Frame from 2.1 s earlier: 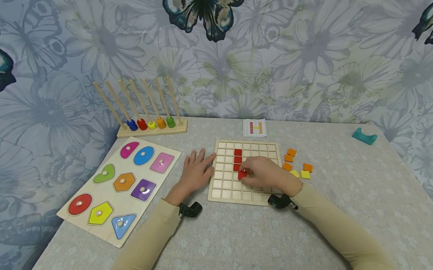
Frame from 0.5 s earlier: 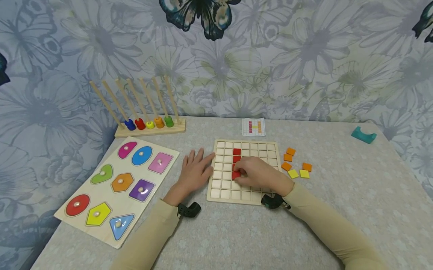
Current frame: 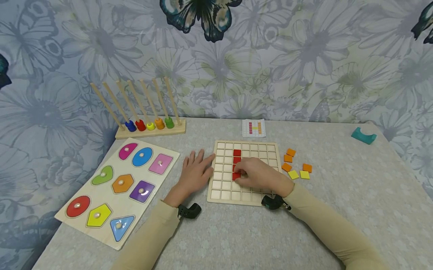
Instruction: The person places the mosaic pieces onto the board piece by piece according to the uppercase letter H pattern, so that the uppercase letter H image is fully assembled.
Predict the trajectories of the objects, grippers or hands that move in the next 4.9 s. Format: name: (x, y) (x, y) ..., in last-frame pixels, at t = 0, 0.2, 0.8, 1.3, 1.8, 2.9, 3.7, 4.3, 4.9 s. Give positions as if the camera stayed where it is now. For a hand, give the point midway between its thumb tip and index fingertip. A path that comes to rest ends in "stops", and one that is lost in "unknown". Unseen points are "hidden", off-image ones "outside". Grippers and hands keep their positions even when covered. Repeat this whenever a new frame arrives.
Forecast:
red square mosaic tile: hidden hidden hidden (310, 209) (310, 209) (310, 209) (311, 203) (307, 198) (271, 187)
right hand: (231, 178) (231, 178) (234, 175) (269, 174) (289, 185) (299, 206) (300, 205) (297, 201) (263, 189)

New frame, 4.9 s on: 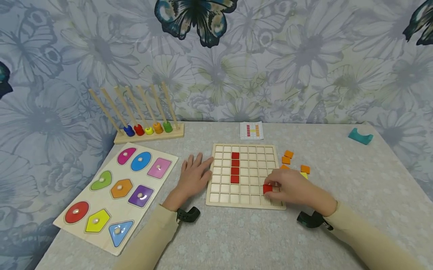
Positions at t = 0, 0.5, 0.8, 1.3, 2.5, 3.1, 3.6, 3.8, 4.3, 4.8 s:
red square mosaic tile: (268, 189) (246, 185) (239, 186) (235, 188) stops
right hand: (260, 192) (239, 189) (232, 188) (229, 190) (229, 190) (228, 192) (228, 192) (228, 192) (230, 190) (253, 179)

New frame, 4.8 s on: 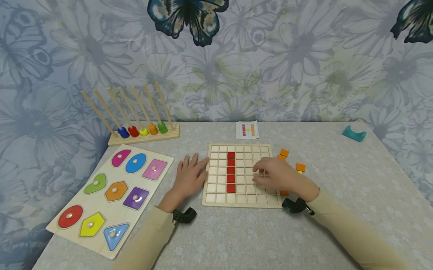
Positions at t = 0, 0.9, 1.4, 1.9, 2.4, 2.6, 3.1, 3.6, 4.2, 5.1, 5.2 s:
yellow square mosaic tile: (287, 174) (288, 174) (288, 175) (287, 175) (287, 176) (287, 176) (287, 175) (279, 171) (258, 167) (244, 167) (244, 167)
right hand: (249, 177) (281, 175) (283, 176) (280, 177) (280, 177) (280, 177) (280, 176) (272, 173) (251, 169) (238, 169) (237, 169)

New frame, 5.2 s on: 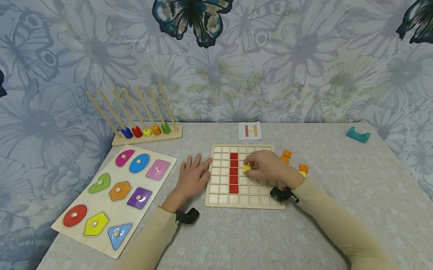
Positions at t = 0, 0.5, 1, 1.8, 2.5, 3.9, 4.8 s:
right hand: (239, 170) (238, 172) (238, 172) (237, 173) (237, 173) (291, 175) (295, 177)

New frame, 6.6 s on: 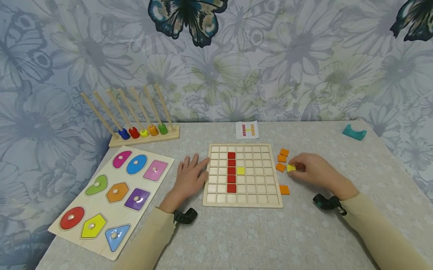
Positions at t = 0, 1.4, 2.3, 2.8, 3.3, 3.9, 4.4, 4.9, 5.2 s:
yellow square mosaic tile: (291, 168) (252, 168) (250, 169) stops
right hand: (284, 171) (247, 169) (244, 171) (244, 171) (243, 172) (244, 172) (244, 171) (252, 163) (266, 154)

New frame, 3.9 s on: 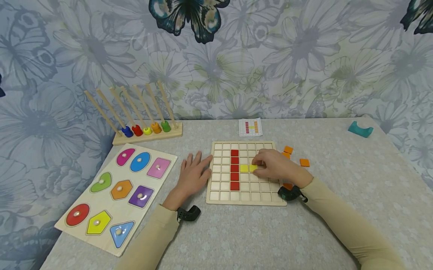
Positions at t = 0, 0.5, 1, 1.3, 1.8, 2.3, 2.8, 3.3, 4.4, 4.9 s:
right hand: (248, 170) (248, 170) (256, 161) (269, 152) (281, 149) (283, 149) (283, 149) (283, 149) (278, 150) (279, 150)

